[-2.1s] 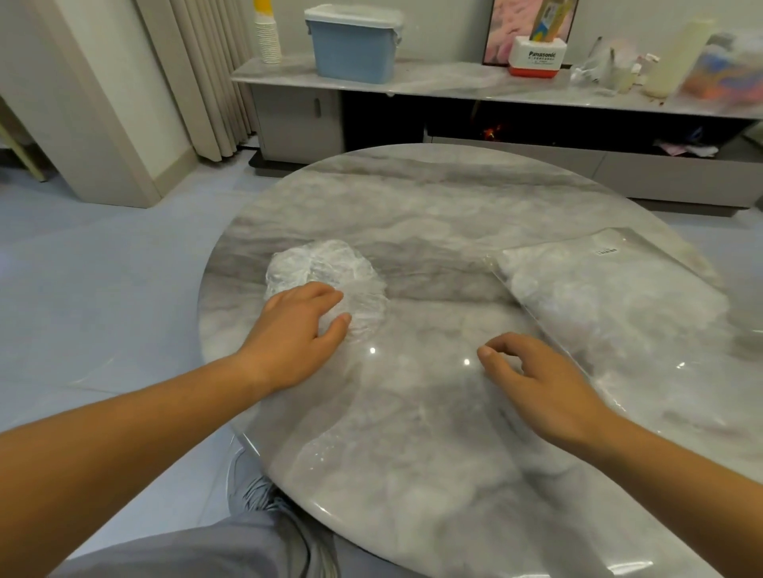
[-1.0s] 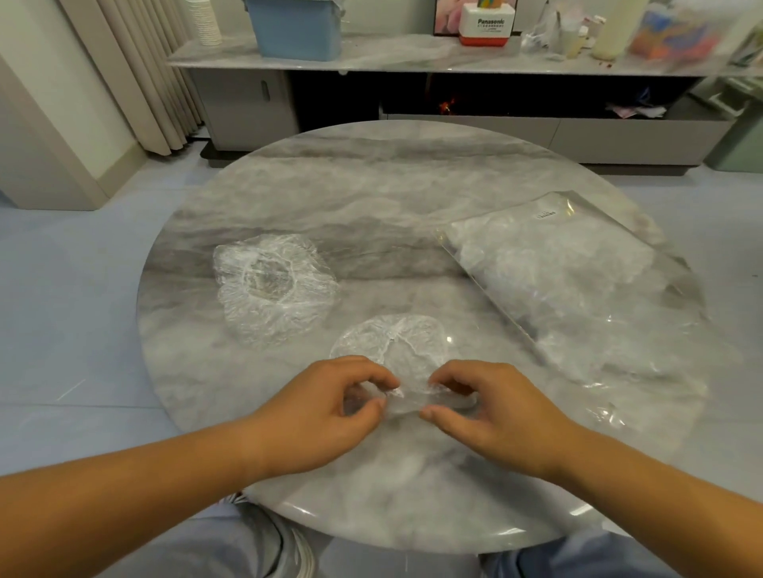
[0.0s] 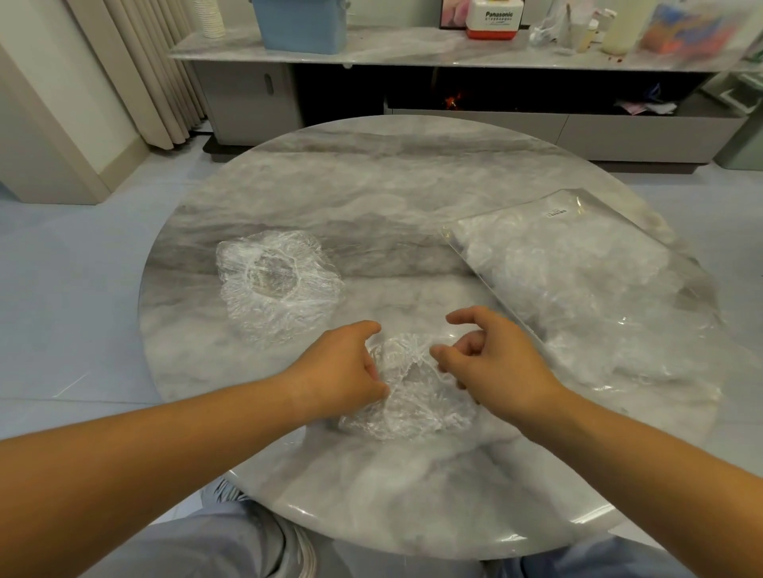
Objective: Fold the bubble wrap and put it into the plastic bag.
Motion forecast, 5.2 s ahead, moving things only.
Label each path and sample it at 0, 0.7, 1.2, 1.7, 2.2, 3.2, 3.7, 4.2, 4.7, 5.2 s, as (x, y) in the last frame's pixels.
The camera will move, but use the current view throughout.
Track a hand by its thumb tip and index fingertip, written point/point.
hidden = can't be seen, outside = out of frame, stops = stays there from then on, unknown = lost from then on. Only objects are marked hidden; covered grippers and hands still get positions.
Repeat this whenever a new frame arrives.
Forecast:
clear crinkled plastic wrap cap: (408, 387) (413, 403) (409, 414) (390, 403) (390, 404) (440, 409) (409, 398) (412, 406) (417, 400) (461, 385)
left hand: (387, 388)/(382, 318) (395, 341)/(391, 372) (402, 398)/(377, 422) (397, 362)/(352, 352) (376, 389)/(338, 384) (407, 358)/(421, 387) (411, 351)/(432, 388) (396, 345)/(399, 359) (410, 344)/(421, 393) (444, 360)/(458, 371)
right hand: (431, 343)/(447, 316) (461, 343)/(456, 393) (433, 422)/(425, 397) (419, 463)/(407, 441) (426, 456)/(407, 420) (444, 384)/(474, 386) (418, 403)/(405, 412) (421, 429)/(407, 419) (428, 481)/(417, 427) (463, 354)/(470, 367)

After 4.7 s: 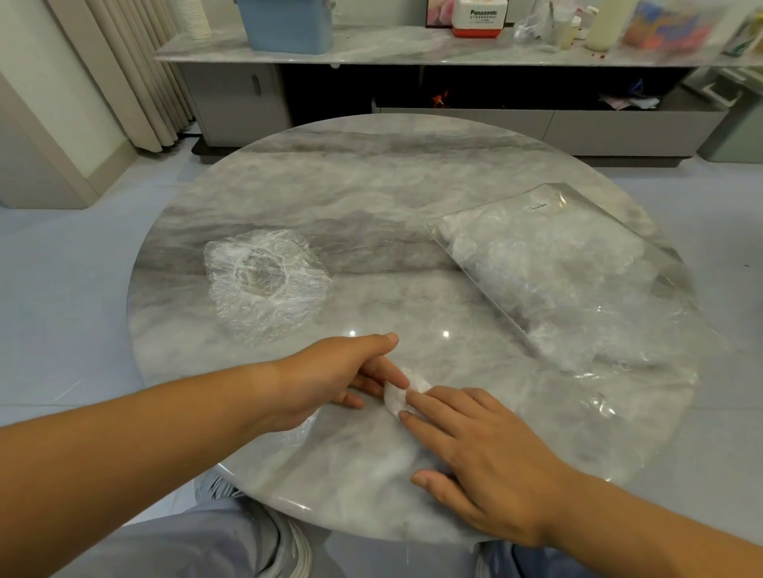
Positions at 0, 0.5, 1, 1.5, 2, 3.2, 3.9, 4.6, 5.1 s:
clear crinkled plastic wrap cap: (403, 391) (444, 375) (509, 349) (665, 329) (625, 315) hidden hidden hidden hidden
clear crinkled plastic wrap cap: (266, 281) (266, 281) (266, 281) (266, 281) (266, 281) (266, 281) (266, 281) (267, 278) (289, 266)
left hand: (395, 337)/(407, 384) (425, 350)/(441, 361) (508, 333)/(494, 331) (638, 302)/(630, 309) (642, 341)/(615, 292) (629, 368)/(638, 301) (353, 316)/(335, 303) (307, 333)/(315, 331) (325, 310)/(325, 267)
right hand: (413, 469)/(404, 418) (446, 345)/(454, 358) (509, 351)/(513, 343) (679, 327)/(691, 323) (698, 285)/(631, 302) (699, 252)/(605, 281) (441, 322)/(424, 317) (414, 314)/(413, 326) (420, 321)/(409, 312)

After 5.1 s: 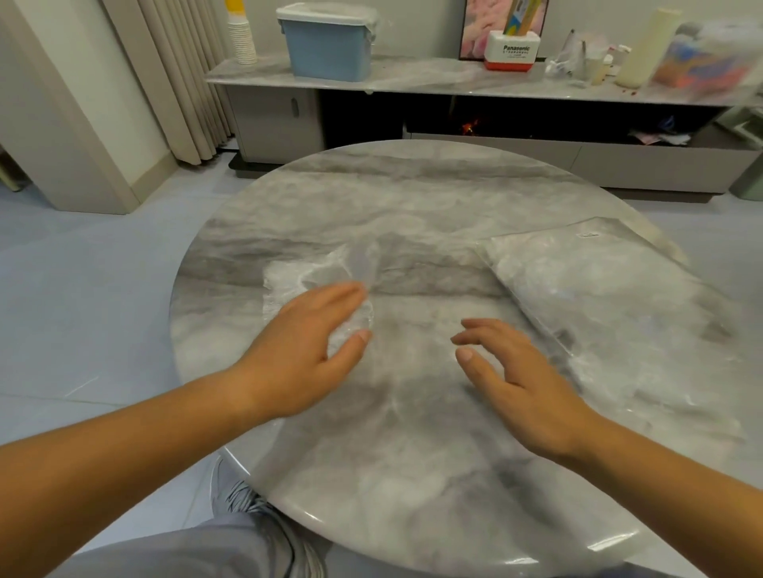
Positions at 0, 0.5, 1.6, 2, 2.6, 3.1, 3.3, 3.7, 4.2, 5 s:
clear crinkled plastic wrap cap: (328, 284) (413, 378) (427, 382) (427, 383) (432, 396) (438, 403) (432, 403) (415, 408) (417, 400) (462, 407)
left hand: (368, 330)/(366, 288) (427, 505)/(462, 465) (415, 391)/(396, 348) (416, 393)/(391, 309) (410, 373)/(403, 367) (423, 386)/(397, 383) (418, 401)/(388, 371) (414, 411)/(379, 380) (416, 389)/(401, 373) (427, 373)/(444, 381)
right hand: (462, 348)/(446, 337) (467, 457)/(458, 401) (450, 403)/(468, 358) (451, 350)/(466, 330) (477, 343)/(473, 358) (498, 373)/(494, 416) (484, 382)/(487, 406) (440, 442)/(434, 427) (434, 453)/(424, 422) (468, 394)/(491, 401)

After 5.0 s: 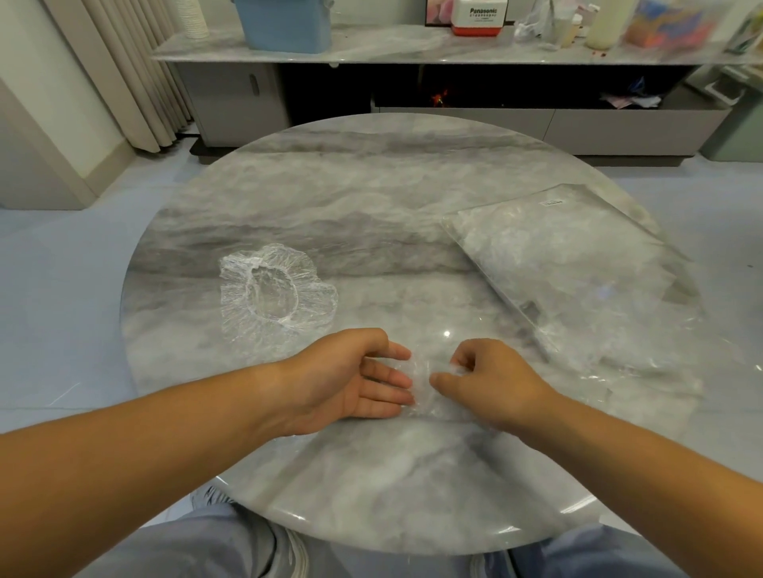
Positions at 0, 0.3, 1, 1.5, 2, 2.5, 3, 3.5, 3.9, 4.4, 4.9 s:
clear crinkled plastic wrap cap: (429, 386) (416, 386) (401, 390) (414, 381) (519, 324) (689, 339) (682, 325) (682, 297) (671, 290) hidden hidden
large clear plastic bag: (572, 281) (572, 281) (572, 281) (572, 281) (572, 281) (572, 281) (577, 273) (563, 280) (566, 280) (571, 281) (586, 290)
left hand: (388, 355)/(408, 362) (388, 360)/(416, 368) (414, 371)/(403, 347) (412, 371)/(403, 363) (508, 328)/(492, 321) (665, 293)/(661, 292) (696, 338)/(677, 273) (700, 361)/(673, 281) (685, 376)/(663, 293) (670, 399)/(646, 320) (644, 387)/(638, 317)
right hand: (433, 372)/(456, 378) (419, 351)/(408, 363) (410, 438)/(391, 410) (435, 375)/(450, 342) (533, 324)/(513, 319) (694, 343)/(687, 336) (684, 328)/(723, 326) outside/(691, 295) outside/(694, 297) outside/(692, 251) outside/(716, 261)

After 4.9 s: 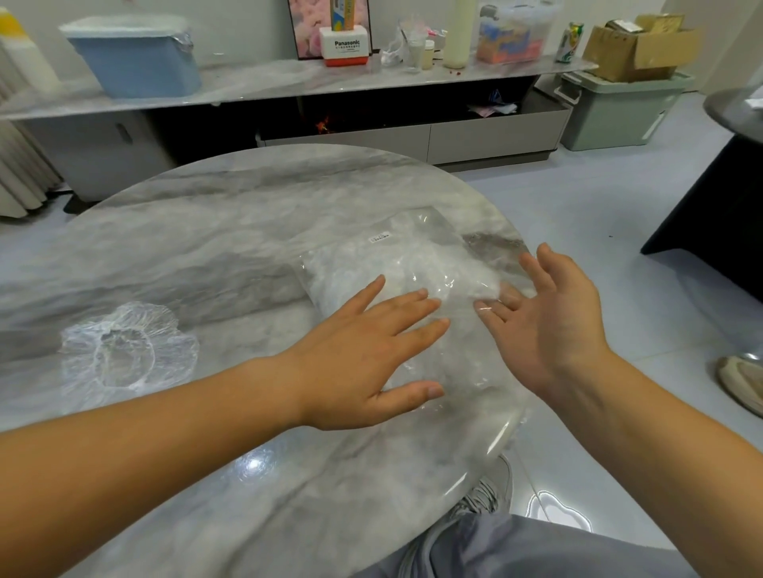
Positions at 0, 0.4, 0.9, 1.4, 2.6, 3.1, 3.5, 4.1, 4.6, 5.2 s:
clear crinkled plastic wrap cap: (128, 354) (128, 354) (128, 354) (124, 350) (215, 396) (227, 413) (245, 424) (246, 420) (248, 436) (231, 448)
large clear plastic bag: (408, 298) (400, 297) (394, 302) (297, 289) stops
left hand: (439, 382)/(447, 315) (436, 389)/(444, 314) (415, 382)/(433, 302) (160, 407)/(176, 380) (164, 487)/(178, 483) (167, 435)/(161, 459) (197, 455)/(180, 443) (206, 422)/(185, 356) (173, 387)/(173, 402) (189, 450)/(155, 418)
right hand: (532, 249)/(510, 252) (534, 260)/(524, 267) (511, 284)/(491, 287) (183, 361)/(186, 364) (202, 504)/(218, 451) (196, 471)/(213, 451) (233, 414)/(243, 427) (217, 375)/(232, 364) (237, 364)/(239, 389) (215, 440)/(241, 459)

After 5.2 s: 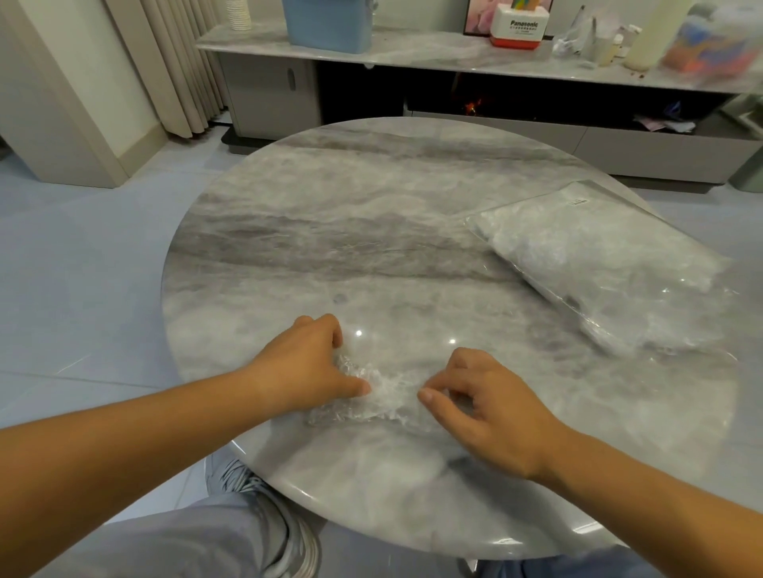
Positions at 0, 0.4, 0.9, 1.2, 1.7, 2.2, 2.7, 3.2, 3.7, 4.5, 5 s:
clear crinkled plastic wrap cap: (384, 396) (366, 401) (393, 411) (431, 416) (410, 409) (397, 412) (390, 412) (497, 344) outside (617, 307) (602, 318)
large clear plastic bag: (602, 271) (602, 271) (602, 271) (602, 271) (602, 271) (602, 271) (602, 271) (602, 271) (602, 271) (736, 262) (702, 269)
left hand: (372, 387)/(341, 348) (364, 389)/(330, 376) (394, 388)/(399, 386) (391, 373)/(405, 386) (398, 369)/(409, 387) (390, 364)/(384, 374) (397, 393)/(385, 387) (483, 333)/(470, 325) (695, 257)/(680, 268) (699, 318)/(686, 273) (661, 353)/(668, 279)
right hand: (425, 388)/(428, 412) (391, 450)/(377, 421) (416, 451)/(391, 426) (432, 379)/(458, 367) (414, 368)/(419, 389) (397, 427)/(382, 405) (418, 466)/(397, 418) (503, 338)/(497, 347) outside (633, 295)/(629, 305) (736, 270)/(608, 291)

